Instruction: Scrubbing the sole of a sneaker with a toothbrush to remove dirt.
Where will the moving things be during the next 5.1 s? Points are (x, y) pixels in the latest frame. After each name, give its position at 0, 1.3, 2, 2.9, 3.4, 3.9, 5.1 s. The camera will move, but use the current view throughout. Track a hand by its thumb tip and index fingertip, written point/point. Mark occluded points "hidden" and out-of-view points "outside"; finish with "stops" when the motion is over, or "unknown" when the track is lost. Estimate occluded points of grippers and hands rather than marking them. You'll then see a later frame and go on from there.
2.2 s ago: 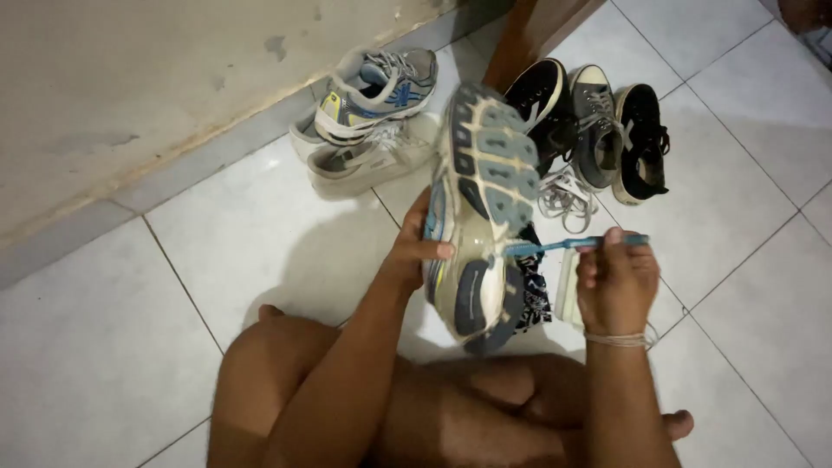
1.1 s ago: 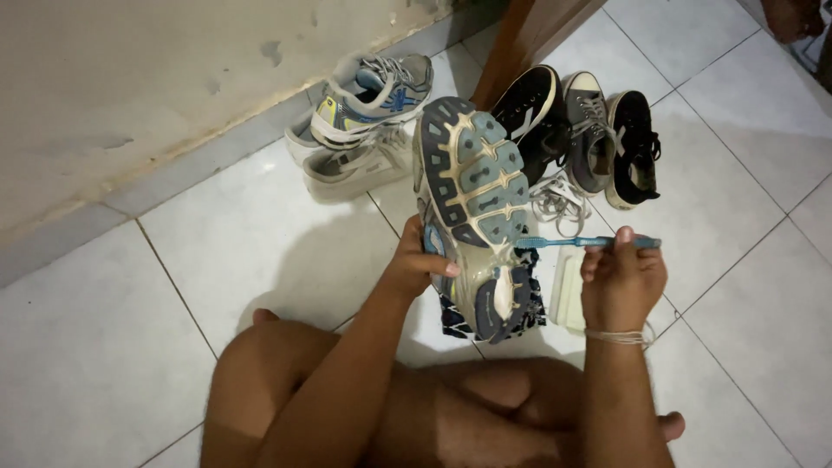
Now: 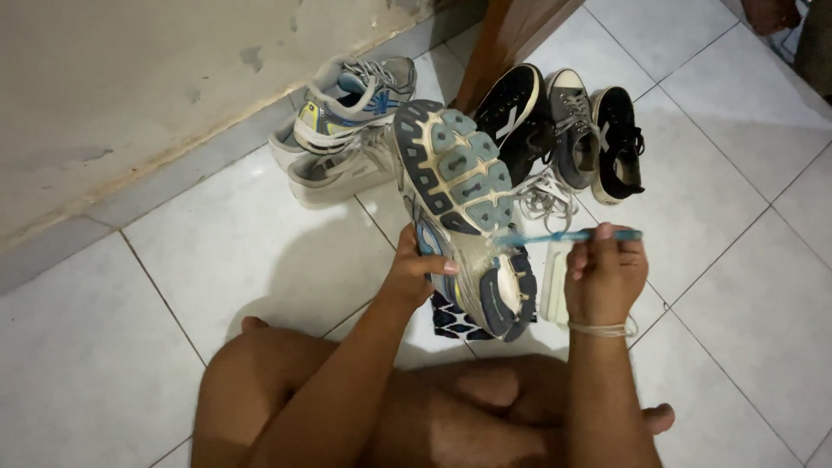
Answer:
gray running sneaker with teal and dark tread: (465, 224) (467, 232) (471, 245) (473, 239) (468, 229) (466, 229) (464, 236)
blue toothbrush: (567, 237) (553, 251) (577, 250) (551, 259) (570, 248) (580, 236) (539, 256)
left hand: (461, 275)/(449, 231) (459, 284)/(455, 229) (444, 295)/(459, 240) (461, 283)/(465, 226) (467, 281)/(458, 234) (453, 281)/(444, 237) (443, 281)/(449, 232)
right hand: (612, 223)/(611, 233) (597, 231)/(594, 239) (623, 229)/(620, 236) (593, 237)/(588, 256) (609, 225)/(614, 240) (624, 223)/(626, 230) (577, 230)/(580, 242)

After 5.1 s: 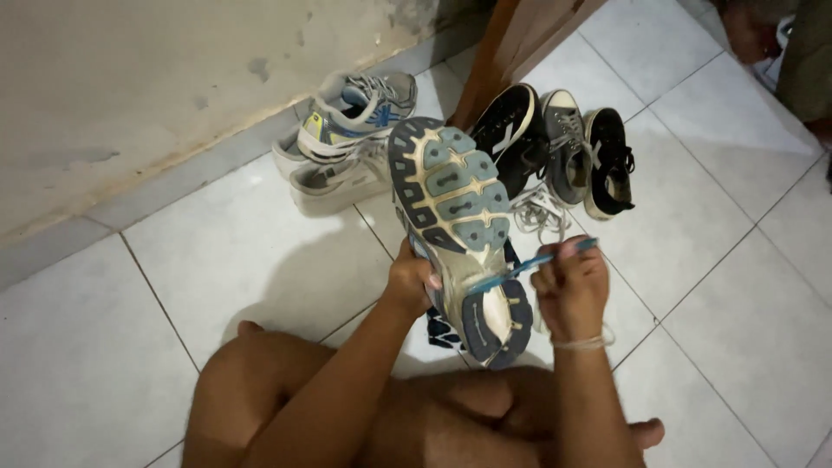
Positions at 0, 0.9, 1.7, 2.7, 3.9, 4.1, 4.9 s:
gray running sneaker with teal and dark tread: (460, 243) (462, 236) (462, 236) (458, 232) (451, 232) (445, 234) (456, 245)
blue toothbrush: (533, 264) (554, 251) (537, 256) (540, 260) (535, 262) (536, 255) (531, 287)
left hand: (440, 287)/(446, 240) (449, 282)/(445, 249) (443, 292)/(442, 260) (446, 284)/(440, 253) (428, 282)/(429, 255) (421, 283)/(432, 241) (421, 284)/(421, 240)
right hand: (569, 239)/(572, 251) (591, 236)/(593, 243) (570, 236)/(573, 249) (548, 264)/(554, 260) (538, 264)/(540, 261) (542, 262)/(542, 260) (551, 291)/(554, 297)

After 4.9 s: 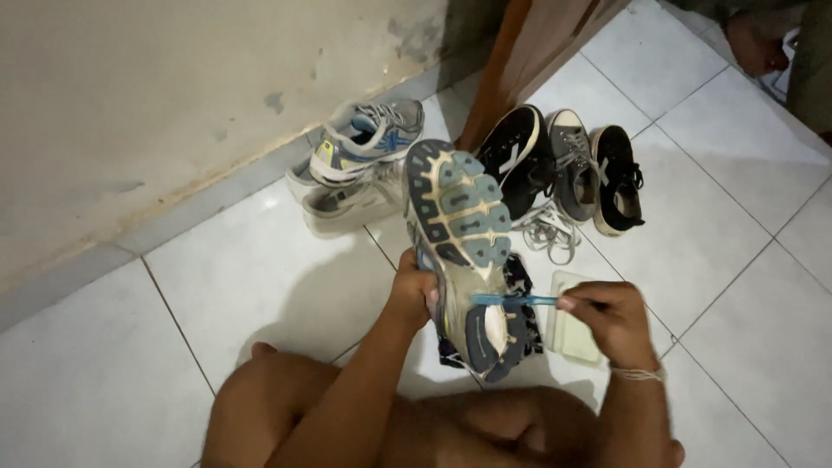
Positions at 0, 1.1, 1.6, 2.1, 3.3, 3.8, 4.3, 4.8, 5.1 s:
gray running sneaker with teal and dark tread: (465, 260) (467, 257) (463, 256) (468, 263) (491, 254) (508, 329) (504, 282) (466, 252) (465, 256)
blue toothbrush: (541, 302) (553, 286) (565, 284) (550, 295) (683, 271) (656, 246) (580, 227) (522, 241) (537, 244)
left hand: (432, 299)/(432, 256) (440, 300)/(442, 276) (431, 301)/(440, 272) (435, 299)/(441, 263) (406, 267)/(427, 231) (502, 316)/(488, 298) (519, 319)/(482, 259) (490, 275)/(452, 230) (492, 277)/(454, 235)
right hand: (561, 305)/(565, 311) (571, 280)/(575, 293) (583, 282)/(585, 293) (561, 287)/(565, 297) (542, 305)/(605, 266) (562, 310)/(601, 268) (539, 251)/(547, 258) (545, 256)/(536, 264) (557, 256)/(551, 259)

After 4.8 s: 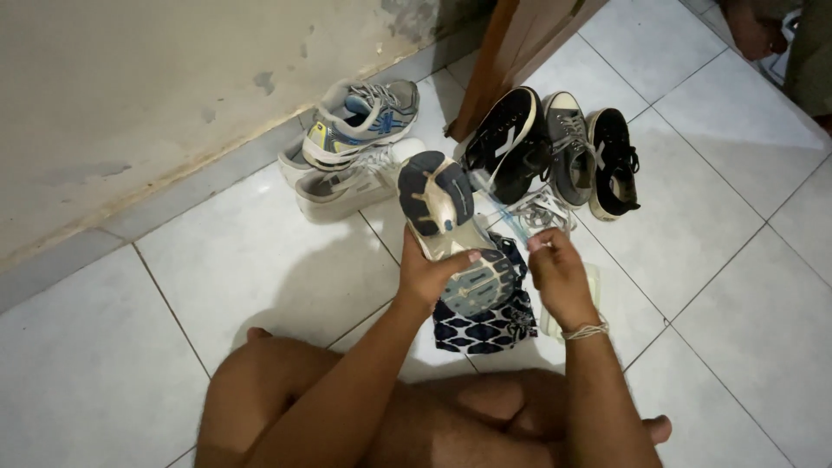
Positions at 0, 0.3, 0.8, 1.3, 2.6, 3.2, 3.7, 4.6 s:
gray running sneaker with teal and dark tread: (458, 237) (458, 240) (438, 226) (433, 229) (481, 309) (472, 305) stops
blue toothbrush: (515, 225) (530, 227) (479, 257) (480, 240) (607, 265) (599, 245) (595, 240) (588, 246)
left hand: (482, 259)/(444, 214) (485, 261)/(446, 219) (466, 246)/(425, 215) (467, 246)/(423, 215) (468, 326)/(487, 289) (477, 317)/(477, 287) (474, 315)/(477, 291) (477, 320)/(480, 296)
right hand: (538, 239)/(529, 247) (551, 239)/(544, 243) (506, 274)/(496, 295) (499, 266)/(496, 276) (648, 245)/(649, 246) (631, 225)/(631, 229) (617, 221)/(622, 227) (616, 223)/(620, 226)

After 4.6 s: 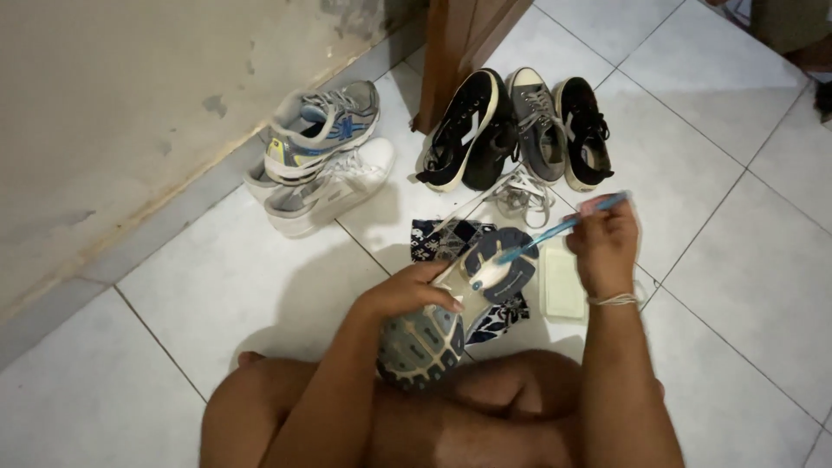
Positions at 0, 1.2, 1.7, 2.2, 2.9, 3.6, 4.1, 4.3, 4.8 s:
blue toothbrush: (563, 227) (558, 235) (540, 247) (555, 232) (519, 246) (570, 240) (519, 238) stops
left hand: (459, 316)/(462, 291) (457, 315)/(460, 293) (455, 316)/(459, 290) (453, 310)/(457, 282) (451, 309)/(454, 280) (444, 317)/(451, 267) (446, 303)/(436, 265) (426, 275)/(425, 265) (421, 282)/(437, 296)
right hand: (587, 202)/(592, 204) (584, 206)/(586, 208) (565, 225)/(573, 226) (566, 217)/(575, 222) (546, 220)/(551, 224) (606, 217)/(609, 220) (556, 207)/(553, 210) (552, 208)/(547, 211) (554, 203)/(548, 202)

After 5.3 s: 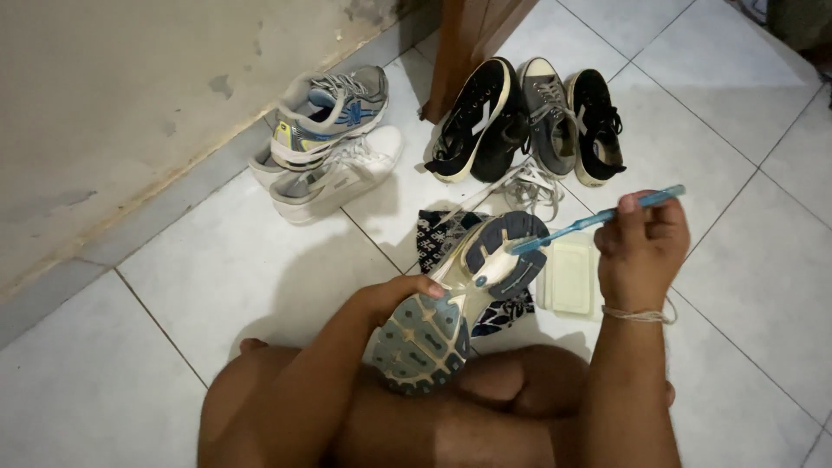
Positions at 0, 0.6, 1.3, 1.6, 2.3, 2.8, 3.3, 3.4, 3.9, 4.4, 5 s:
blue toothbrush: (597, 218) (586, 221) (538, 241) (526, 240) (568, 223) (538, 238) (550, 233) (532, 242) (560, 226) (590, 221) (582, 218)
left hand: (430, 290)/(445, 300) (424, 281)/(435, 287) (428, 293)/(439, 291) (425, 292)/(438, 291) (421, 292)/(435, 288) (429, 289)/(437, 286) (430, 287)/(436, 287) (431, 288)/(437, 289) (427, 290)/(436, 291) (427, 294)/(430, 295) (434, 287)/(439, 287)
right hand: (618, 199)/(626, 205) (602, 205)/(615, 207) (570, 209)/(582, 214) (557, 208)/(567, 212) (582, 207)/(589, 210) (558, 212)/(575, 214) (575, 213)/(583, 215) (557, 217)/(568, 218) (590, 203)/(600, 214) (615, 202)/(622, 210) (601, 199)/(608, 205)

